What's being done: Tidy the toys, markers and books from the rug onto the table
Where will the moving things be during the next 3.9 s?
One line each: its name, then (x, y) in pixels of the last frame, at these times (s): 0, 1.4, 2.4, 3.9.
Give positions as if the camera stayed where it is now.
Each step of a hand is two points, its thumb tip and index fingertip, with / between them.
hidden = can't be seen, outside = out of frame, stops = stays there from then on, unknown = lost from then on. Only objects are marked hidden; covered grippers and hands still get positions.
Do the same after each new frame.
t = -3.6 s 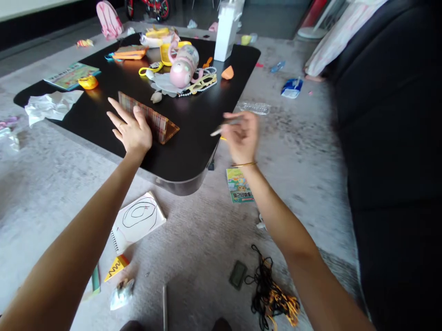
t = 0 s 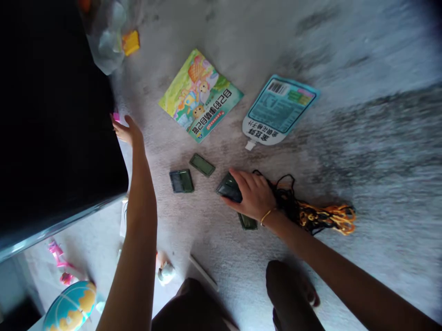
dark green toy case: (230, 188) (223, 199) (190, 214) hidden
dark green toy case: (182, 181) (186, 225) (182, 238) (196, 223)
small pink toy piece: (116, 117) hidden (184, 205) (184, 205)
left hand: (128, 117)/(111, 117) (207, 225)/(184, 208) (187, 237)/(196, 242) (201, 228)/(197, 222)
right hand: (223, 194)/(229, 168) (212, 200)/(220, 180) (194, 187)/(196, 174) (203, 224)/(203, 195)

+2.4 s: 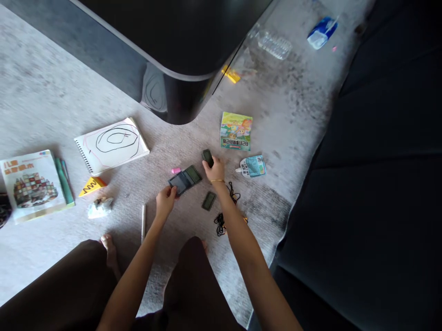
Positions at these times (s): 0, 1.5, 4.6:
dark green toy case: (179, 184) (192, 183) (201, 175)
left hand: (175, 187)/(176, 195) (184, 190)/(181, 185) (62, 116)/(75, 99)
right hand: (203, 164)/(208, 160) (191, 188)/(206, 173) (163, 165)/(156, 148)

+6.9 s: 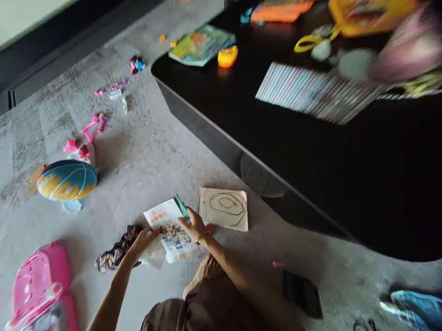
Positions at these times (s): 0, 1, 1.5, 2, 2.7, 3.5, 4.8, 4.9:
spiral sketchbook: (223, 208) (223, 208) (223, 208) (223, 208) (217, 202) (215, 202) (207, 203) (207, 204)
stack of white and green books: (173, 227) hidden hidden (246, 47) stops
crumpled white tissue: (153, 255) hidden hidden (224, 97) (199, 232) (183, 222) hidden hidden
right hand: (180, 216)/(180, 212) (314, 188)/(316, 172) (306, 187)/(313, 171) (287, 216)/(279, 209) (235, 208)/(229, 211) (191, 223)/(196, 200) (194, 224)/(198, 195) (196, 224)/(199, 195)

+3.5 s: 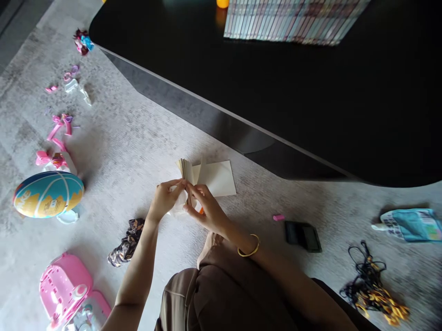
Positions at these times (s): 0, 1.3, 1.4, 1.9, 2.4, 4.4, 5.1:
spiral sketchbook: (206, 178) (199, 182) (199, 183) (186, 183) (185, 183) (151, 21) (151, 21)
orange and yellow triangular block: (209, 210) (209, 210) (209, 210) (209, 210) (209, 210) (209, 210) (234, 200)
crumpled white tissue: (178, 206) hidden hidden hidden hidden (184, 199) (222, 219)
left hand: (186, 181)/(187, 183) (175, 187)/(173, 177) (171, 187)/(168, 176) (187, 204)/(190, 191) (190, 209)/(187, 199) (198, 185)/(190, 182) (234, 205)/(224, 196)
right hand: (185, 206)/(184, 181) (189, 205)/(187, 175) (191, 205)/(187, 175) (206, 195)/(197, 177) (181, 209)/(174, 200) (256, 216)/(256, 213) (262, 255)/(257, 255)

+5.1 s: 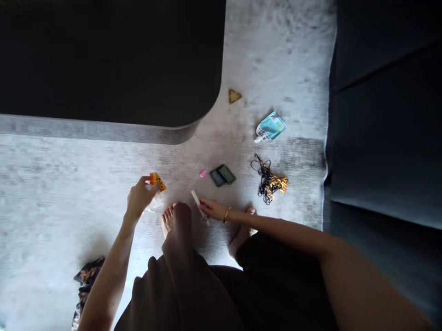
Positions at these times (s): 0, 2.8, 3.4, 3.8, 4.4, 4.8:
orange and yellow triangular block: (157, 181) outside stops
white marker: (200, 206) (57, 250) (69, 251) (69, 251) (93, 242) hidden
clear plastic marker box: hidden (74, 256) (90, 239) (81, 241) (105, 233) (100, 231)
crumpled white tissue: (155, 203) (102, 282) (116, 245) (110, 243) hidden hidden
left hand: (158, 185)/(151, 182) (85, 269)/(79, 264) (105, 234)/(99, 234) (93, 233)/(91, 232) (112, 231)/(104, 227) (115, 231)/(106, 224)
right hand: (196, 209)/(195, 211) (79, 257)/(68, 258) (91, 245)/(72, 248) (73, 239)/(66, 248) (108, 236)/(91, 240) (91, 250)/(85, 240)

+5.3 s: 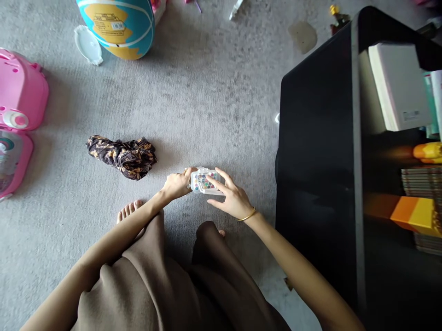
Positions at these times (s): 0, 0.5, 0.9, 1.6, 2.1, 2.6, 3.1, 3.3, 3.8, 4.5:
white marker: hidden hidden hidden hidden (220, 179) (238, 178) (231, 196) (228, 191) (227, 195) (208, 194)
clear plastic marker box: (205, 181) (202, 186) (204, 183) (204, 191) (206, 189) (198, 179) (199, 184) stops
crumpled white tissue: hidden hidden hidden (181, 213) (181, 210) (184, 202) (185, 200) (184, 201) stops
left hand: (194, 186)/(193, 171) (190, 186)/(195, 173) (194, 185)/(198, 175) (199, 197)/(192, 194) (201, 201)/(197, 188) (194, 193)/(192, 176) (192, 195)/(192, 177) (192, 195)/(192, 178) (195, 190)/(195, 177) (196, 184)/(192, 178)
right hand: (209, 199)/(207, 176) (208, 192)/(207, 179) (212, 194)/(210, 182) (211, 194)/(208, 173) (223, 178)/(215, 163) (239, 179)/(233, 171) (231, 199)/(227, 193) (226, 194)/(223, 188) (227, 197)/(222, 184) (217, 200)/(213, 198)

